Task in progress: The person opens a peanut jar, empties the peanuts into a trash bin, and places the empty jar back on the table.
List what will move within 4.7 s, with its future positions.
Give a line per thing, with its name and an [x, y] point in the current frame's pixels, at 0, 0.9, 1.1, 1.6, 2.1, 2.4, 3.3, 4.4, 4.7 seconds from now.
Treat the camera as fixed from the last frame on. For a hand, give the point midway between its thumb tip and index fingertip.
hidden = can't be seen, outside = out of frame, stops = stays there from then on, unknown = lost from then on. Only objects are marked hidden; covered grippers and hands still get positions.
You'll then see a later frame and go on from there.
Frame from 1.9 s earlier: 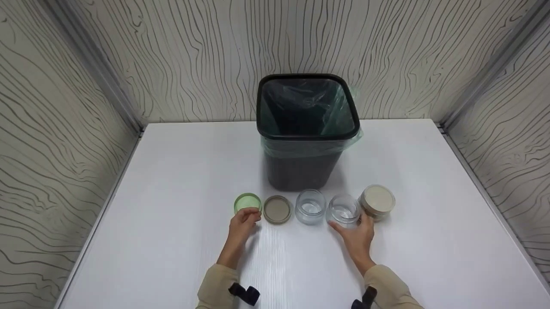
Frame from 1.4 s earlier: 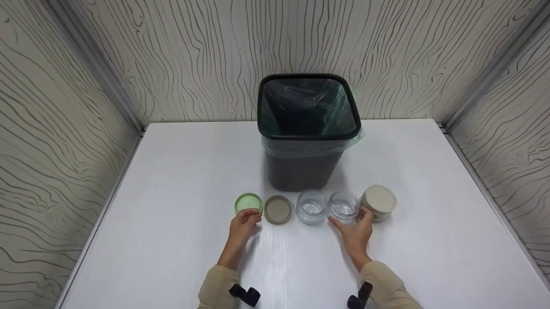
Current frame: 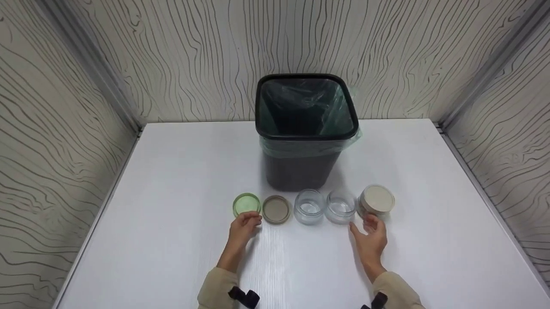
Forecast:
right hand: [365, 227] [385, 219] [383, 216] [383, 213] [381, 212] [382, 211] [387, 212] [389, 210] [385, 207]

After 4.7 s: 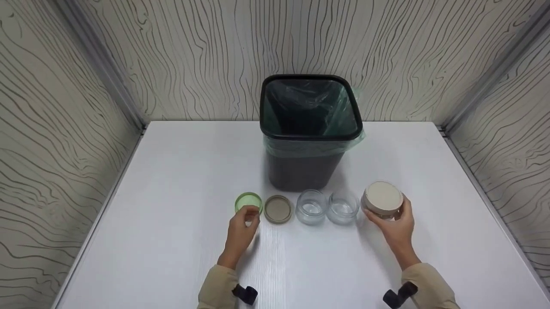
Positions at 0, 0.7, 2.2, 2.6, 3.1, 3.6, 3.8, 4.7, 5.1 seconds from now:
clear jar of peanuts: [381, 204] [360, 204] [334, 210] [327, 211] [323, 212] [319, 214] [317, 215] [313, 221] [312, 221]
beige jar lid: [384, 197] [360, 195] [329, 204] [321, 205] [317, 207] [313, 210] [309, 211] [303, 218] [302, 219]
left hand: [265, 220] [268, 217] [281, 216] [288, 216] [295, 218] [301, 219] [303, 218] [313, 226] [313, 225]
right hand: [387, 209] [366, 208] [337, 216] [330, 217] [324, 218] [321, 220] [319, 221] [314, 227] [312, 227]

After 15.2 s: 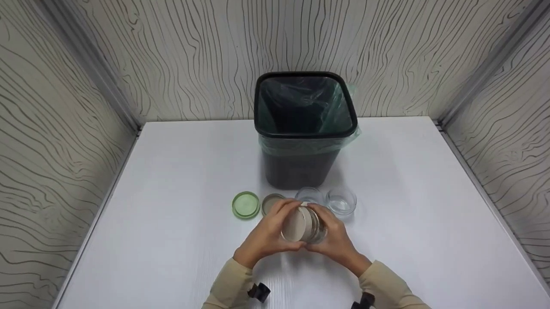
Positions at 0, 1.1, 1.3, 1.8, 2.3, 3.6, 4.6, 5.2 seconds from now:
clear jar of peanuts: [312, 225] [315, 221] [316, 220] [318, 219] [320, 217] [325, 215] stops
beige jar lid: [296, 224] [289, 224] [287, 225] [279, 227] [272, 230] [262, 237] stops
left hand: [310, 230] [302, 228] [300, 229] [293, 232] [284, 234] [271, 242] [266, 244] [267, 238]
right hand: [312, 231] [318, 228] [319, 228] [322, 226] [323, 224] [331, 222] stops

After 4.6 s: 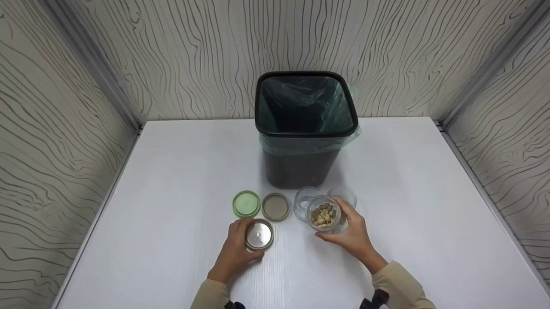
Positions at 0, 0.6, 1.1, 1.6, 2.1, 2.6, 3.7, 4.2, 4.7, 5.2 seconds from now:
clear jar of peanuts: [325, 215] [326, 214] [327, 214] [329, 212] [330, 211] [331, 209] [332, 202] [334, 200] [334, 197] [338, 194]
left hand: [266, 243] [267, 237] [267, 227] [268, 215] [270, 198] [274, 181] [262, 140] [266, 131] stops
right hand: [330, 222] [330, 222] [331, 221] [334, 220] [336, 219] [336, 217] [337, 209] [338, 206] [339, 204] [342, 200]

